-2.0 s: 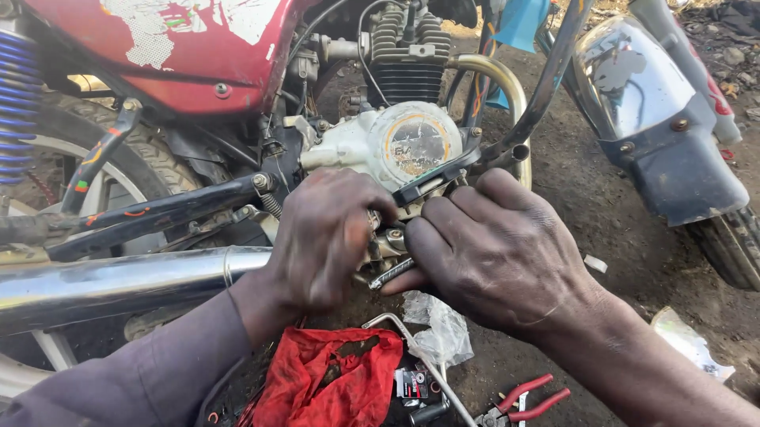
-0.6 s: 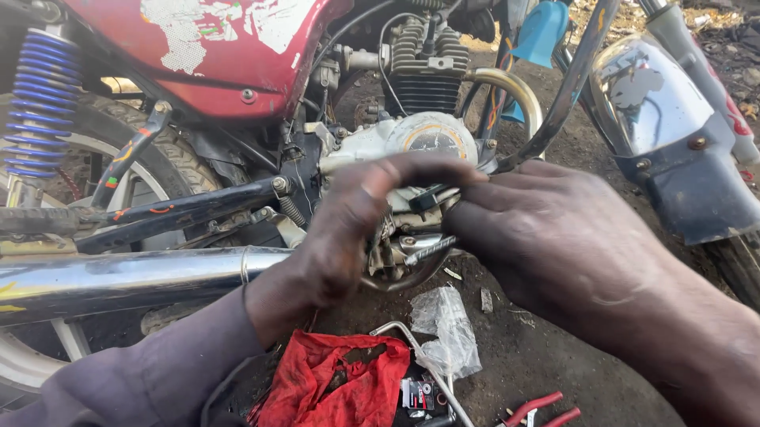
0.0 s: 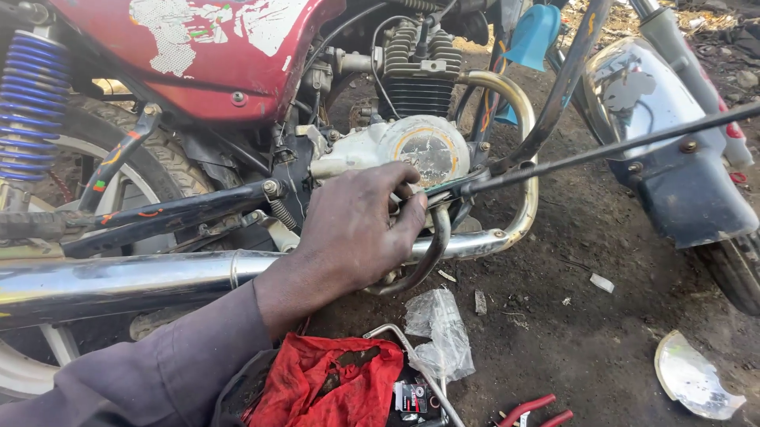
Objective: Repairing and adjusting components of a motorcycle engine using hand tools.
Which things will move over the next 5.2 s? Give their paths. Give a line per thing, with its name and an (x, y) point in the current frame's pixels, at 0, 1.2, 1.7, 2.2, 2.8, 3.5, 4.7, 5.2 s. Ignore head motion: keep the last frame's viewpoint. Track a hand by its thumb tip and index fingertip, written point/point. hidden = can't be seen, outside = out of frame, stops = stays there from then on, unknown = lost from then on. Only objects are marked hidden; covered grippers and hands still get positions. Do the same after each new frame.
metal T-handle socket wrench: (606, 151) (485, 195) (500, 222) (558, 160) (511, 258) (515, 223) (531, 232) (515, 256)
left hand: (421, 196)/(420, 185) (475, 243)/(482, 187) (503, 247)/(514, 224) (518, 238)/(517, 221) (518, 256)/(520, 243) (528, 238)/(509, 226) (522, 238)/(511, 223) (505, 249)/(517, 232)
right hand: (608, 114)/(645, 158) (479, 218)/(549, 259) (578, 209)/(535, 194) (562, 219)/(519, 202) (565, 213)/(552, 216) (582, 222)/(571, 232) (587, 263)/(554, 277) (580, 237)/(563, 235)

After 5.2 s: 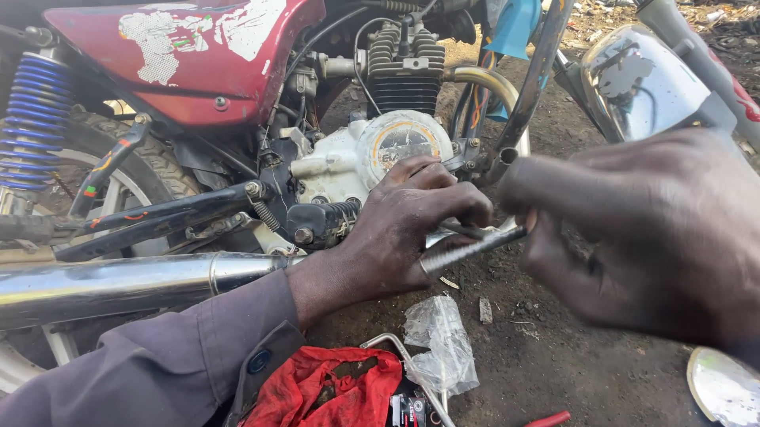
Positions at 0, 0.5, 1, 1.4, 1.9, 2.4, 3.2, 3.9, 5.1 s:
metal T-handle socket wrench: (481, 244) (459, 185) (465, 198) (465, 200) (465, 202) (511, 223) (499, 259) hidden (469, 268)
left hand: (478, 241)/(487, 220) (472, 218)/(484, 207) (486, 220)/(484, 210) (457, 247)/(481, 226) (456, 250)/(496, 213) (494, 227)/(488, 221) (481, 219)/(481, 202) (461, 239)/(492, 226) (482, 221)/(499, 195)
right hand: (542, 217)/(523, 215) (535, 220)/(540, 217) (529, 205)/(526, 205) (479, 257)/(469, 250) (508, 228)/(456, 209) (536, 224)/(500, 236) (524, 230)/(504, 195) (471, 213)/(550, 233) (463, 260)/(461, 219)

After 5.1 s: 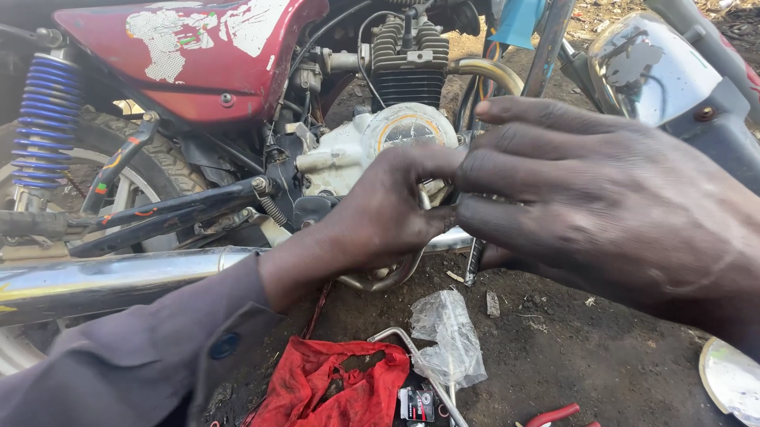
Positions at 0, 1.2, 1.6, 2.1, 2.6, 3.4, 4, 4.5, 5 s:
metal T-handle socket wrench: (474, 259) (440, 240) (425, 215) hidden hidden (413, 217) (430, 198) hidden hidden
left hand: (486, 213)/(503, 186) (386, 169)/(403, 175) (388, 168)/(399, 180) (384, 161)/(387, 182) (459, 293)/(501, 141) (457, 210)/(483, 122) (451, 186)/(479, 119) (458, 154)/(509, 174) (472, 140)/(500, 179)
right hand: (467, 250)/(464, 209) (428, 275)/(479, 219) (404, 233)/(482, 217) (395, 245)/(440, 270) (389, 249)/(447, 266) (424, 238)/(426, 240) (465, 227)/(446, 211) (474, 225)/(484, 224) (469, 210)/(495, 206)

